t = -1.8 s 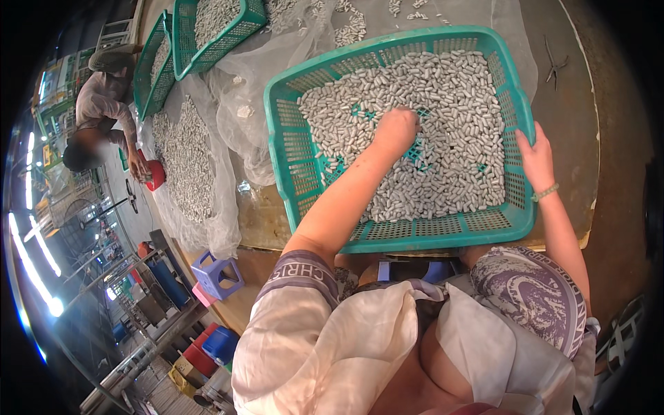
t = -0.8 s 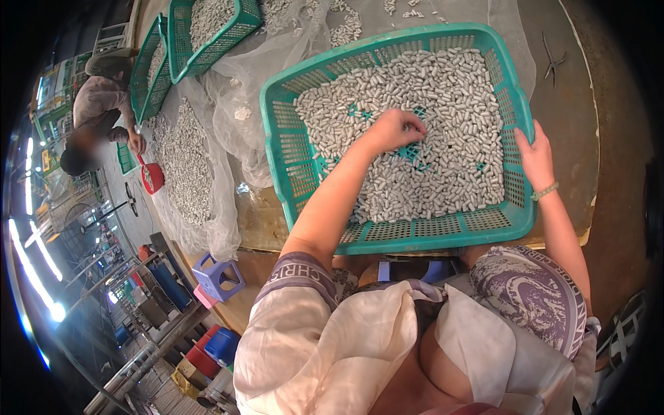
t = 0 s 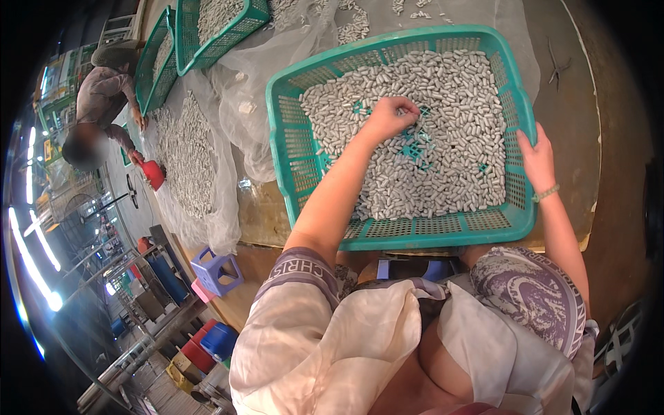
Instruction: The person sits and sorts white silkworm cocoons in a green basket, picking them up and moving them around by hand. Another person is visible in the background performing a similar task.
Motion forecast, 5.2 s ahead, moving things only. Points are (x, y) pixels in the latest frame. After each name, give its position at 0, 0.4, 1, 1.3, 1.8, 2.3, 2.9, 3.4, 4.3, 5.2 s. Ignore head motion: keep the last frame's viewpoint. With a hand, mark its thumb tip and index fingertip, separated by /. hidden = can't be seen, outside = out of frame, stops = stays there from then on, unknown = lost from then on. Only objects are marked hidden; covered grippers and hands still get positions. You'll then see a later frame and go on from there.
left hand: (412, 117)/(415, 113) (419, 117)/(419, 114) (422, 134)/(415, 134) (424, 140)/(417, 137) (355, 26)/(349, 22) (456, 122)/(457, 103) (420, 90)/(400, 73) (404, 187)/(409, 177) (437, 107)/(437, 104) (438, 117)/(439, 113)

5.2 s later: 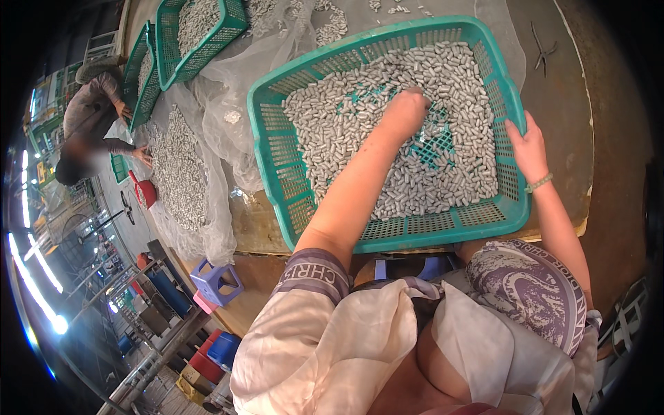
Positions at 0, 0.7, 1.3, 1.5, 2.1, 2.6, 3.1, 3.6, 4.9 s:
green plastic basket of white cocoons: (391, 133) (392, 132) (392, 133) (392, 133) (392, 133) (392, 135) (394, 138) (385, 143) (356, 96)
left hand: (425, 112)/(426, 108) (426, 115)/(423, 109) (437, 121)/(435, 115) (430, 117)/(430, 112) (412, 101)/(413, 95) (427, 106)/(422, 95) (399, 57)/(401, 56) (294, 163)/(265, 149) (246, 128)/(235, 124)
right hand: (508, 121)/(511, 116) (508, 121)/(511, 115) (509, 120)/(511, 115) (508, 120)/(511, 113) (508, 120)/(512, 115) (509, 121)/(512, 116) (512, 118)/(515, 114) (517, 126)/(523, 115) (513, 76)/(512, 62)

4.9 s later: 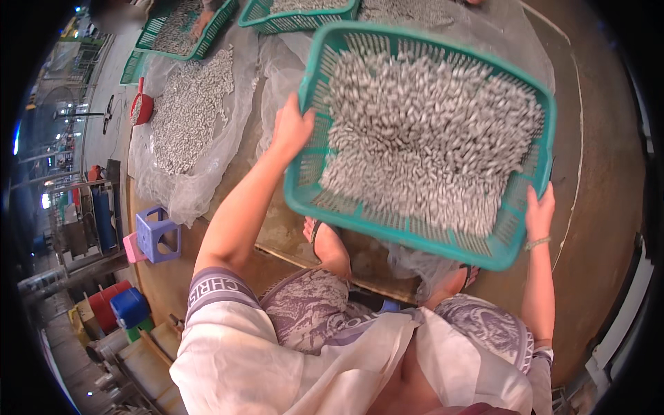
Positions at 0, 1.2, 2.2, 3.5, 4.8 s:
green plastic basket of white cocoons: (422, 144) (420, 187) (440, 192) (440, 187) (446, 186)
left hand: (310, 109)/(300, 99) (311, 153)/(299, 135) (435, 177)/(446, 150) (454, 195)/(455, 191) (468, 185)/(466, 178)
right hand: (529, 188)/(532, 178) (550, 204)/(549, 191) (546, 213)/(550, 194) (537, 221)/(541, 202) (531, 222)/(535, 206)

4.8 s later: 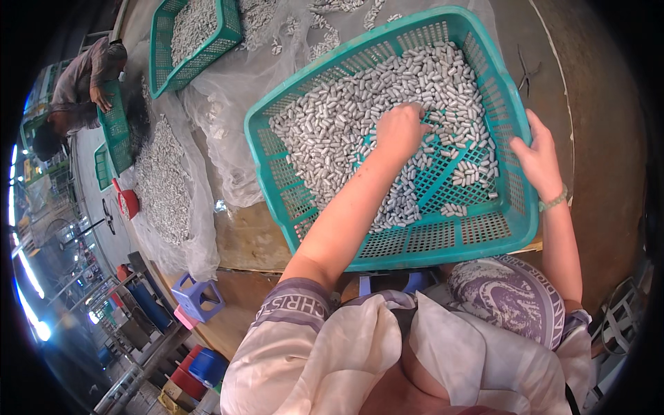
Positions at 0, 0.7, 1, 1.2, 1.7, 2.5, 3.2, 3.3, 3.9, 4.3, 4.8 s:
left hand: (426, 126)/(420, 120) (434, 121)/(428, 117) (427, 118)/(428, 111) (430, 125)/(430, 117) (428, 133)/(427, 130) (435, 127)/(436, 125) (446, 144)/(446, 137) (444, 144)/(444, 138) (453, 162)/(453, 155) (464, 168)/(461, 163) (468, 172)/(470, 167)
right hand: (513, 138)/(510, 116) (511, 139)/(510, 125) (511, 139)/(511, 127) (510, 138)/(511, 128) stops

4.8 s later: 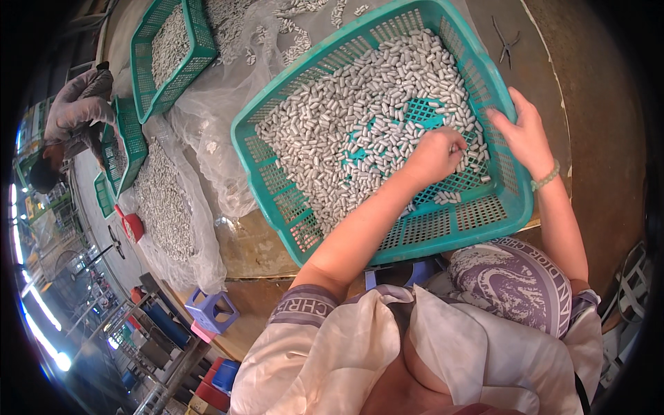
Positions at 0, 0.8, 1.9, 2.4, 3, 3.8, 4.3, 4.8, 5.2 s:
green plastic basket of white cocoons: (384, 133) (383, 134) (382, 135) (382, 135) (382, 135) (381, 136) (376, 140) stops
left hand: (459, 154)/(461, 149) (474, 175)/(471, 171) (402, 138)/(399, 138) (395, 131)/(397, 125) (396, 130)/(393, 128) (401, 138)/(402, 135) (418, 137)/(415, 137) (299, 50)/(298, 45) (299, 50)/(293, 43)

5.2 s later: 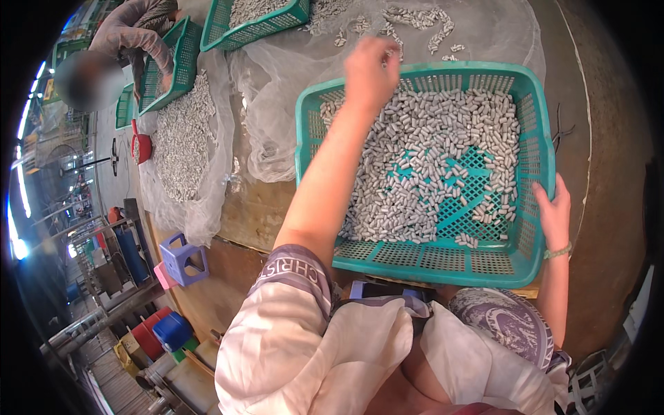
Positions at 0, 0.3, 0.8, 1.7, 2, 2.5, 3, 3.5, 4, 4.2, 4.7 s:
left hand: (400, 58)/(398, 49) (452, 134)/(442, 114) (489, 134)/(481, 111) (509, 215)/(508, 201) (471, 150)/(472, 138) (467, 153)/(470, 134) (463, 147)/(468, 134) (465, 136)/(465, 130) (475, 127)/(473, 125) (493, 141)/(494, 135) (488, 150)/(487, 143)

